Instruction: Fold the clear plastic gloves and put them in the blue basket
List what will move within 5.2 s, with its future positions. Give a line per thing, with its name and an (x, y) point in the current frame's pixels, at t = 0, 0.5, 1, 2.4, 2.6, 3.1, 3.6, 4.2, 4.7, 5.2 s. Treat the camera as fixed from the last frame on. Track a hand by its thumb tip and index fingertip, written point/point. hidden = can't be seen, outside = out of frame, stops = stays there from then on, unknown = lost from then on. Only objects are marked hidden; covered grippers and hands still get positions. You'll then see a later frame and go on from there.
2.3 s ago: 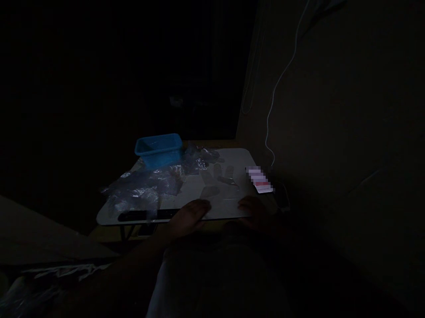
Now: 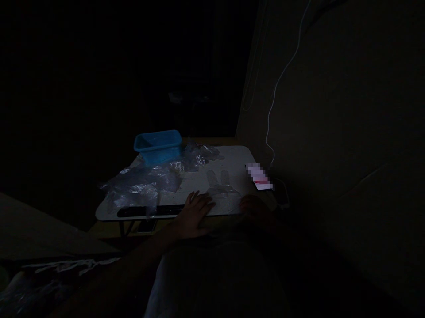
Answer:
clear plastic glove: (222, 195) (222, 195) (220, 195) (219, 199) (219, 200) (219, 200) (218, 200) (218, 193) (219, 181) (219, 184)
left hand: (211, 231)/(216, 205) (209, 226)/(212, 197) (206, 218)/(203, 187) (206, 214)/(211, 207) (207, 216)/(212, 209) (211, 222)/(213, 191) (211, 222)/(213, 190) (206, 201)/(210, 201) (203, 177)/(202, 180) (203, 173)/(201, 176)
right hand: (243, 210)/(239, 211) (243, 209)/(239, 211) (243, 204)/(239, 206) (232, 210)/(230, 192) (231, 213)/(228, 189) (227, 216)/(225, 183) (225, 218)/(222, 182) (230, 209)/(227, 195) (232, 191)/(229, 190) (233, 192)/(231, 187)

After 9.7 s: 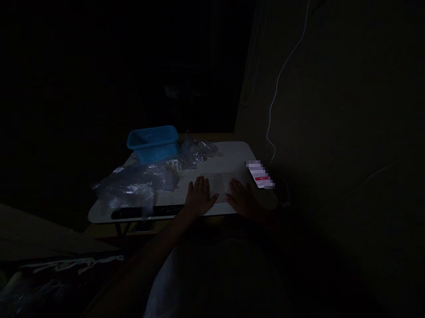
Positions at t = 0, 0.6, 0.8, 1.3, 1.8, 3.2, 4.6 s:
left hand: (217, 193)/(207, 180) (214, 189)/(210, 177) (216, 189)/(207, 176) (215, 187)/(202, 175) (201, 180)/(200, 175) (221, 210)/(220, 193) (225, 215)/(226, 196)
right hand: (225, 195)/(227, 183) (216, 190)/(219, 179) (220, 189)/(224, 177) (226, 187)/(231, 176) (231, 186)/(230, 179) (235, 204)/(232, 196) (239, 195)/(237, 181)

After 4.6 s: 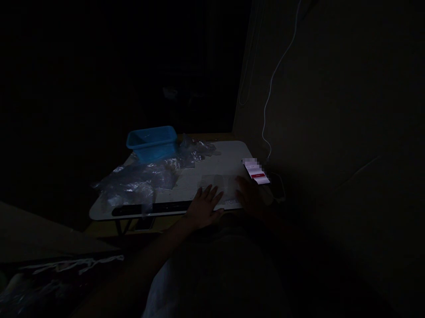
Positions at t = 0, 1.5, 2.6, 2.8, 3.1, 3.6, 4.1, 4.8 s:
clear plastic glove: (222, 189) (219, 188) (211, 179) (211, 180) (210, 182) (210, 183) (210, 184) (213, 190)
left hand: (223, 211)/(224, 193) (221, 204)/(220, 200) (200, 173)/(198, 177) (199, 177)/(198, 177) (197, 179)/(198, 178) (195, 181)/(197, 179) (196, 182)/(196, 182) (197, 184)/(199, 187)
right hand: (236, 192)/(234, 179) (228, 200)/(227, 202) (218, 174)/(218, 176) (218, 175)/(221, 177) (221, 178)/(223, 180) (222, 181)/(220, 179) (224, 182)/(224, 182) (227, 182)/(225, 182)

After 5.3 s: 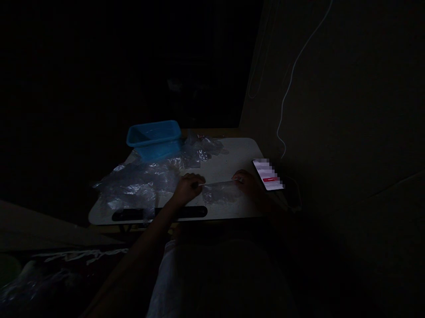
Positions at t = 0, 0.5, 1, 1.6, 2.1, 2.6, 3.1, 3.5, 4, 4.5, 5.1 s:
left hand: (201, 186)/(204, 185) (198, 183)/(205, 178) (211, 194)/(212, 182) (212, 195)/(211, 181) stops
right hand: (236, 181)/(233, 182) (240, 180)/(233, 179) (236, 180)/(229, 174) (234, 182)/(226, 170) (211, 199)/(214, 184) (228, 191)/(232, 179) (210, 198)/(210, 184) (220, 195)/(222, 182) (228, 191)/(231, 179) (215, 196)/(213, 182) (229, 189)/(230, 178)

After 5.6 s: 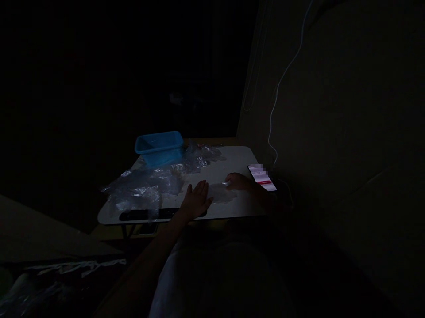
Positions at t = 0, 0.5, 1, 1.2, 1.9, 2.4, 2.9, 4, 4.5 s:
clear plastic glove: (218, 193) (217, 187) (216, 180) (215, 181) (217, 180) (213, 186) stops
left hand: (211, 198)/(208, 185) (201, 181)/(199, 174) (206, 178)/(200, 183) (206, 179)/(201, 184) (203, 173)/(203, 180) (209, 182)/(209, 183) (206, 178)/(206, 182) (205, 181)/(204, 178) unknown
right hand: (229, 188)/(225, 183) (227, 180)/(228, 182) (226, 178)/(230, 180) (227, 179)/(230, 182) (227, 176)/(229, 179) (216, 173)/(217, 177) (216, 180)/(218, 180) (218, 177)/(220, 184) (216, 176)/(219, 182)

